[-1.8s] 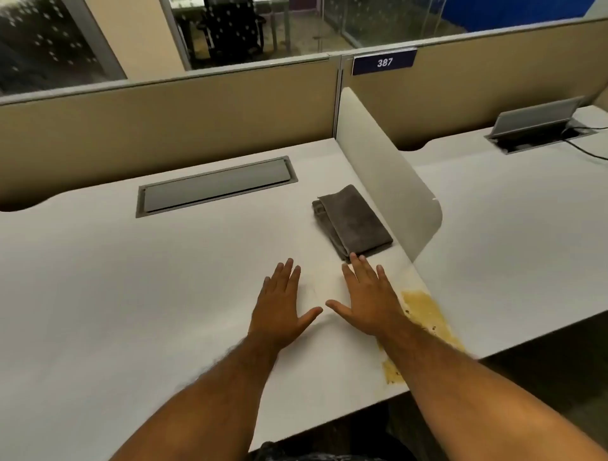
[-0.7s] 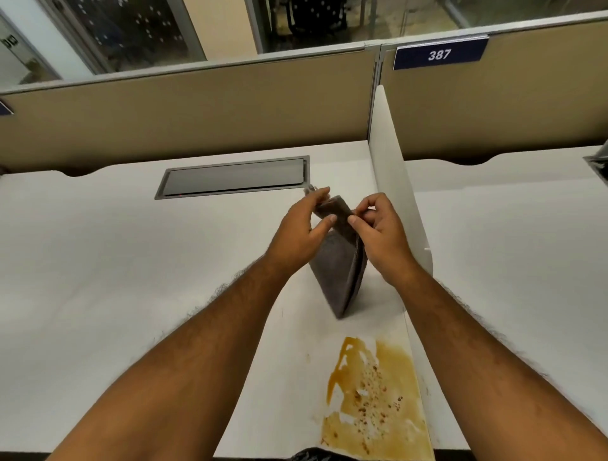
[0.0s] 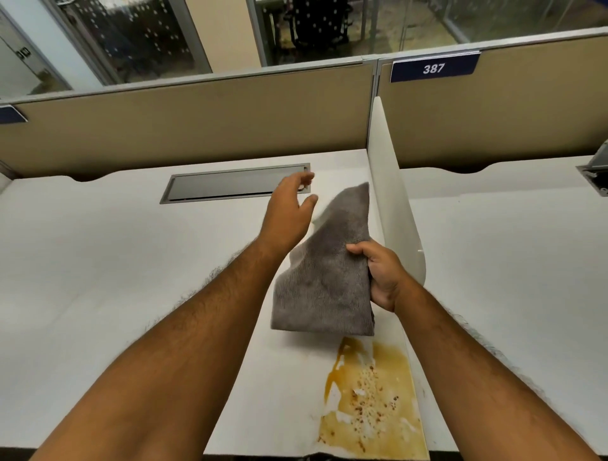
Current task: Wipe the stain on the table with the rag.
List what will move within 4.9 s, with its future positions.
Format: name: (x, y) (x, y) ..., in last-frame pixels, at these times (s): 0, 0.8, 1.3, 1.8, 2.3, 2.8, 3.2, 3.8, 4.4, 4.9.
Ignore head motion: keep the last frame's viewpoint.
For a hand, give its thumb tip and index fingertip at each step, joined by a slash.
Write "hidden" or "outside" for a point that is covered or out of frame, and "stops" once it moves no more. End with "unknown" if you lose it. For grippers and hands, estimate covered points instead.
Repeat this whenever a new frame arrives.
gray rag: (328, 271) (372, 317) (422, 427) (452, 395) (377, 363) (372, 330) (340, 350) (345, 382) outside (396, 397)
left hand: (313, 194)/(311, 176) (271, 333)/(273, 305) (277, 351)/(272, 308) (283, 363)/(276, 321) (281, 361)/(276, 320) (281, 360)/(275, 321) (275, 356)/(275, 321) (274, 354)/(275, 324) (271, 371)/(272, 340) (270, 370)/(273, 339)
right hand: (349, 248)/(338, 241) (404, 295)/(396, 285) (469, 409)/(457, 392) (509, 370)/(497, 350) (347, 384)/(354, 360) (383, 339)/(386, 325) (322, 375)/(335, 339) (341, 404)/(337, 373) outside/(357, 459) (395, 402)/(391, 382)

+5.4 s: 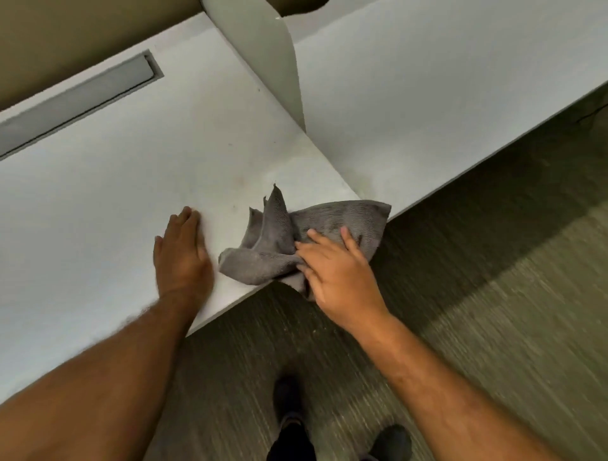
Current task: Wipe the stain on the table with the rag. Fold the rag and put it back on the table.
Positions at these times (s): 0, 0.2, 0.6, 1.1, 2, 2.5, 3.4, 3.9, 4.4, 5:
gray rag: (299, 238) (380, 253) (395, 272) (358, 237) (339, 269) (345, 280) (402, 131) (355, 159) (400, 205) (400, 175)
left hand: (195, 235)/(190, 214) (214, 229)/(208, 207) (291, 219)/(300, 187) (290, 219)/(299, 188) (287, 216)/(297, 188) (285, 211)/(296, 186) (312, 173)/(294, 152) (300, 174)/(290, 154) (300, 173)/(290, 153) (283, 163)/(333, 179)
right hand: (306, 262)/(297, 251) (414, 279)/(402, 263) (409, 275)/(404, 257) (345, 253)/(342, 235) (333, 279)/(329, 268) (380, 266)/(368, 249) (405, 124)/(386, 129) (357, 179)/(351, 182) (414, 198)/(391, 219) (448, 115)/(412, 121)

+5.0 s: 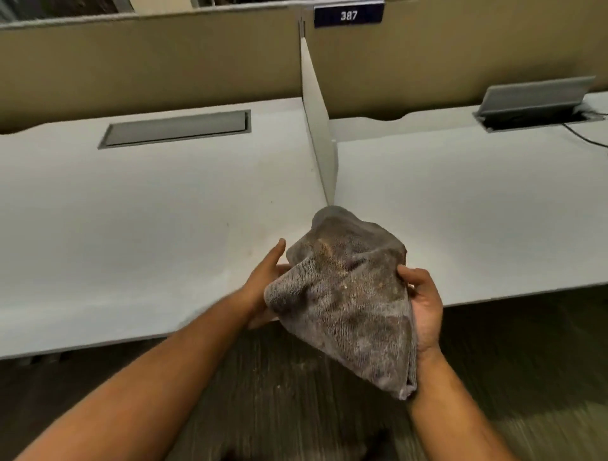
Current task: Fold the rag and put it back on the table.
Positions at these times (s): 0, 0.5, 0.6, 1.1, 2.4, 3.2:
gray rag: (350, 295) (172, 299) (156, 291) (174, 223) (227, 172) (258, 147)
left hand: (287, 241)/(321, 266) (110, 268)/(140, 249) (95, 268)/(123, 247) (129, 204)/(117, 155) (204, 151)/(201, 139) (255, 164)/(257, 157)
right hand: (398, 268)/(372, 260) (236, 266)/(216, 256) (224, 269)/(206, 251) (230, 206)/(215, 184) (260, 190)/(257, 170) (268, 166)/(276, 142)

